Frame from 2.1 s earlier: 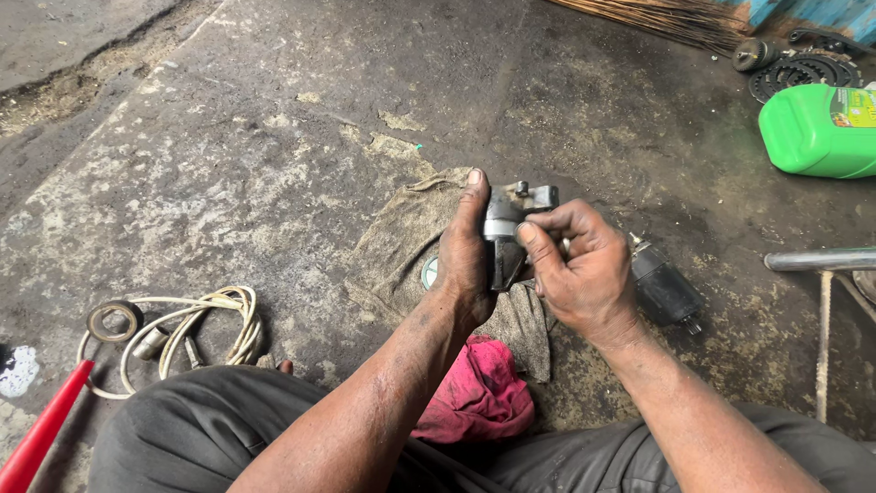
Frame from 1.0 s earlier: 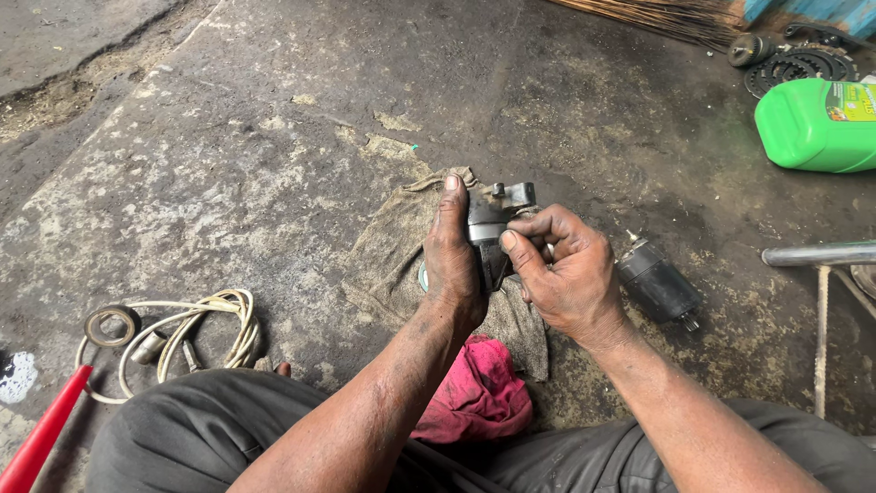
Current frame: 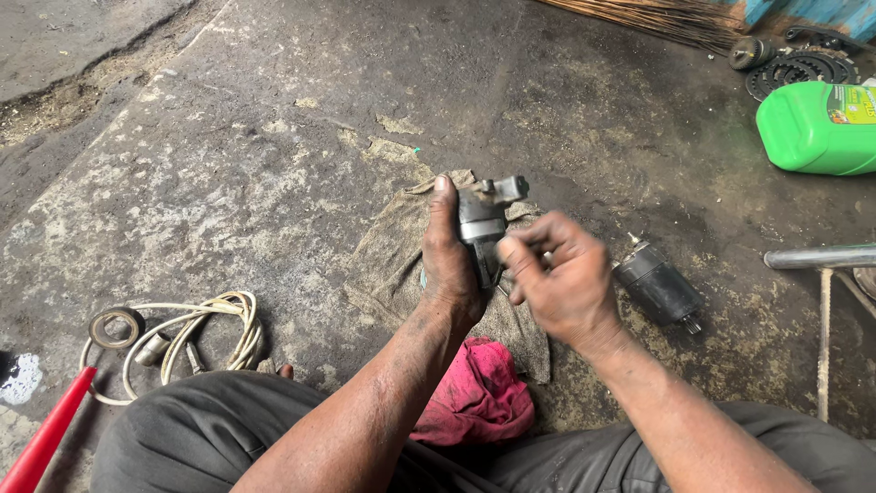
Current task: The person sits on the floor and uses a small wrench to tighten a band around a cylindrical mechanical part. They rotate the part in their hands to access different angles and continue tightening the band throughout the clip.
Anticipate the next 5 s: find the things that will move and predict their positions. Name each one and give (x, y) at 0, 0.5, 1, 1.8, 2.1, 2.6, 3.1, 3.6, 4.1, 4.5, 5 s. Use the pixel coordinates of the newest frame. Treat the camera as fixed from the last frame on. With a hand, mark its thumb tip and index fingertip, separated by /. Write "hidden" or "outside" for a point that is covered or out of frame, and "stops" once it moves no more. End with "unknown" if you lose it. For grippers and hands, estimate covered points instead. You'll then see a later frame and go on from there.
left hand: (434, 183)/(480, 197) (442, 186)/(486, 201) (440, 185)/(483, 192) (441, 185)/(480, 189) (442, 187)/(480, 191) (447, 187)/(480, 194) (445, 186)/(477, 194) (446, 183)/(490, 200) (464, 178)/(504, 201) (465, 176)/(511, 200) (444, 169)/(506, 176)
right hand: (505, 247)/(510, 249) (503, 248)/(509, 247) (508, 243)/(515, 241) (515, 239)/(522, 239) (511, 243)/(519, 240) (507, 249)/(512, 246) (506, 249)/(511, 247) (509, 250)/(512, 247) (499, 261)/(505, 253) (522, 248)/(526, 247) (642, 183)/(618, 192)

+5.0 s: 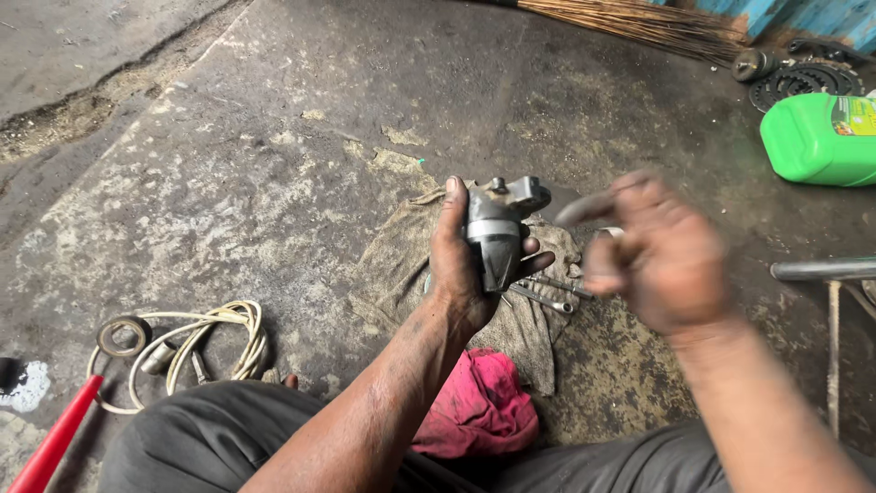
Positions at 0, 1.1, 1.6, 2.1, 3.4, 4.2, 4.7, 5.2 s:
metal starter motor housing: (494, 230) (499, 237) (505, 238) (505, 238) (558, 286) (479, 243) (459, 228) (436, 210)
small round metal washer: hidden (510, 249) (501, 275) (518, 259) hidden (484, 357) stops
pink rag: (476, 407) (476, 407) (476, 407) (476, 407) (476, 407) (493, 429) (483, 237) (613, 236)
left hand: (447, 182)/(509, 189) (472, 194)/(524, 215) (481, 189)/(535, 216) (480, 192)/(534, 213) (577, 335)/(556, 233) (427, 196)/(458, 176) (500, 191)/(510, 153) (390, 175)/(426, 124)
right hand: (643, 197)/(619, 206) (506, 259)/(508, 255) (513, 273)/(508, 261) (518, 262)/(517, 256) (565, 348)/(562, 345) (588, 422)/(579, 406) (512, 299)/(537, 224) (655, 196)/(643, 175)

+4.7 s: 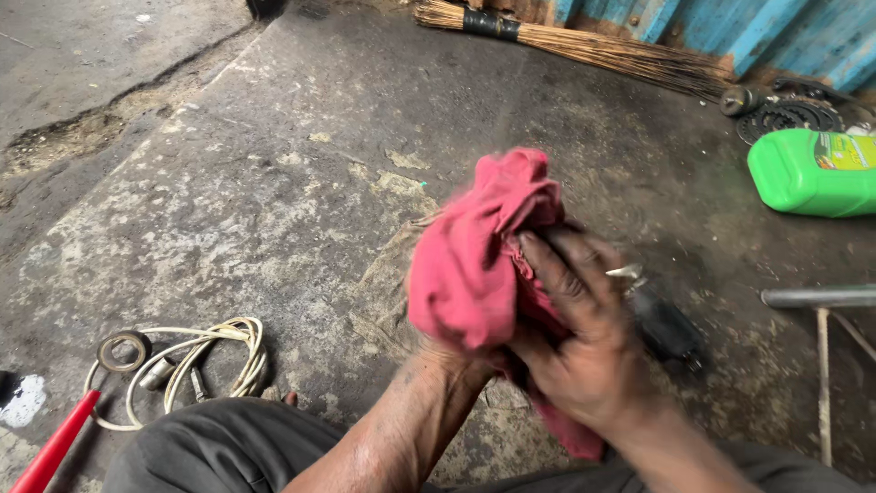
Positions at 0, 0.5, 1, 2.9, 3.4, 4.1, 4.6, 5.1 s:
metal starter motor housing: (462, 250) (440, 232) (485, 261) (459, 246) (463, 249) (477, 255) (495, 273) (499, 276)
small round metal washer: (485, 378) (485, 378) hidden hidden (489, 377) (552, 278) (519, 276) (522, 279)
pink rag: (487, 260) (611, 261) (552, 286) (588, 425) stops
left hand: (502, 216)/(512, 180) (397, 199)/(432, 152) (460, 221)/(507, 200) (397, 212)/(462, 204) (404, 206)/(468, 208) (422, 202)/(492, 217) (450, 212)/(516, 230) (454, 217)/(519, 238)
right hand: (513, 321)/(539, 248) (650, 224)/(638, 204) (546, 282)/(540, 260) (689, 246)/(688, 183) (504, 399)/(492, 366) (547, 288)/(541, 275) (524, 278)/(523, 267) (524, 284)/(523, 275)

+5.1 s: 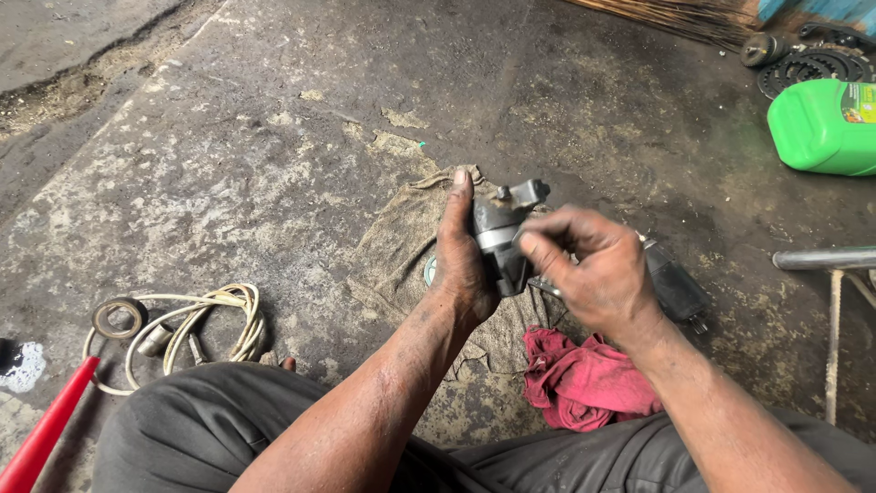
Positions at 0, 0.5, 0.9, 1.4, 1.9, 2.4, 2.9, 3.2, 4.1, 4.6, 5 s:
small round metal washer: (523, 241) (515, 253) (527, 237) (527, 237) (525, 239) (524, 243) (522, 247) (517, 258) (747, 148) (525, 243) (517, 252)
left hand: (453, 177)/(520, 199) (456, 180)/(524, 202) (460, 184)/(527, 205) (464, 183)/(528, 205) (466, 185)/(529, 207) (467, 185)/(530, 209) (469, 183)/(528, 210) (471, 181)/(524, 209) (467, 188)/(516, 220) (466, 182)/(521, 209) (467, 183)/(527, 210)
right hand: (525, 245)/(524, 236) (517, 255)/(519, 242) (528, 243)/(530, 236) (526, 247)/(527, 241) (526, 247)/(526, 243) (524, 252)/(525, 247) (523, 258)/(524, 252) (521, 258)/(523, 250) (739, 162)/(724, 158) (529, 250)/(525, 241) (527, 251)/(525, 244)

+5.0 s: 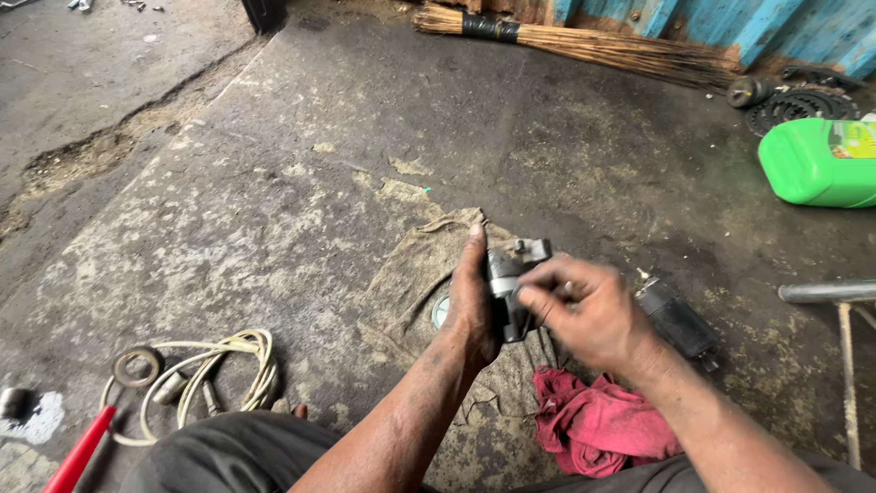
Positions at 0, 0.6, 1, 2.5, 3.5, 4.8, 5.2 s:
small round metal washer: (521, 294) (529, 279) (528, 276) (526, 283) (518, 292) (518, 300) (524, 289)

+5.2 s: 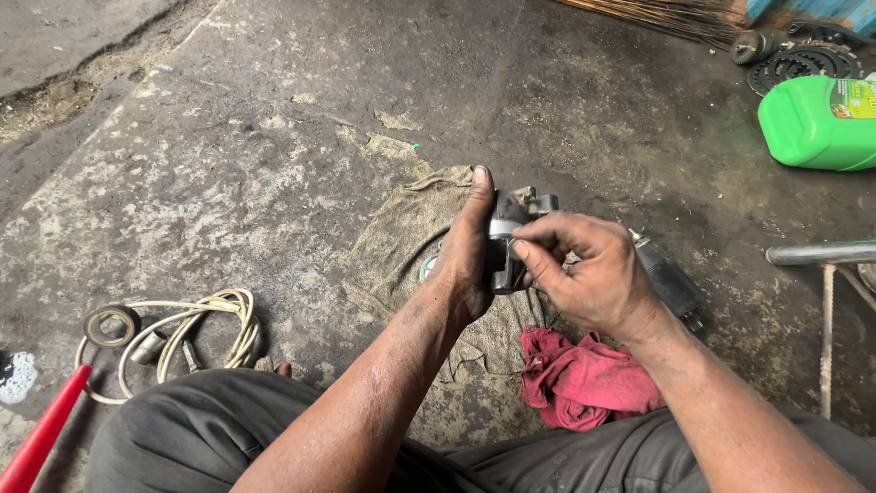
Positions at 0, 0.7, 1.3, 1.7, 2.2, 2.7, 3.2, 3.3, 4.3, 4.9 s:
metal starter motor housing: (506, 230) (508, 233) (509, 236) (495, 227) (492, 229) (486, 226) (501, 225) (510, 229) (508, 213) (508, 206)
small round metal washer: (515, 246) (499, 276) (499, 281) (519, 241) (513, 242) (499, 266) (525, 230) (522, 238) (539, 230) (533, 230)
left hand: (473, 173)/(530, 208) (474, 180)/(525, 212) (469, 183)/(521, 213) (450, 174)/(514, 193) (448, 183)/(508, 202) (441, 177)/(501, 193) (457, 171)/(514, 189) (470, 172)/(519, 191) (464, 164)/(523, 175) (470, 164)/(480, 160)
right hand: (514, 259)/(513, 249) (506, 282)/(505, 276) (511, 288)/(510, 280) (521, 247)/(521, 244) (515, 246)/(517, 242) (505, 266)/(508, 264) (524, 238)/(527, 234) (522, 242)/(525, 237) (544, 231)/(548, 220) (532, 233)/(541, 228)

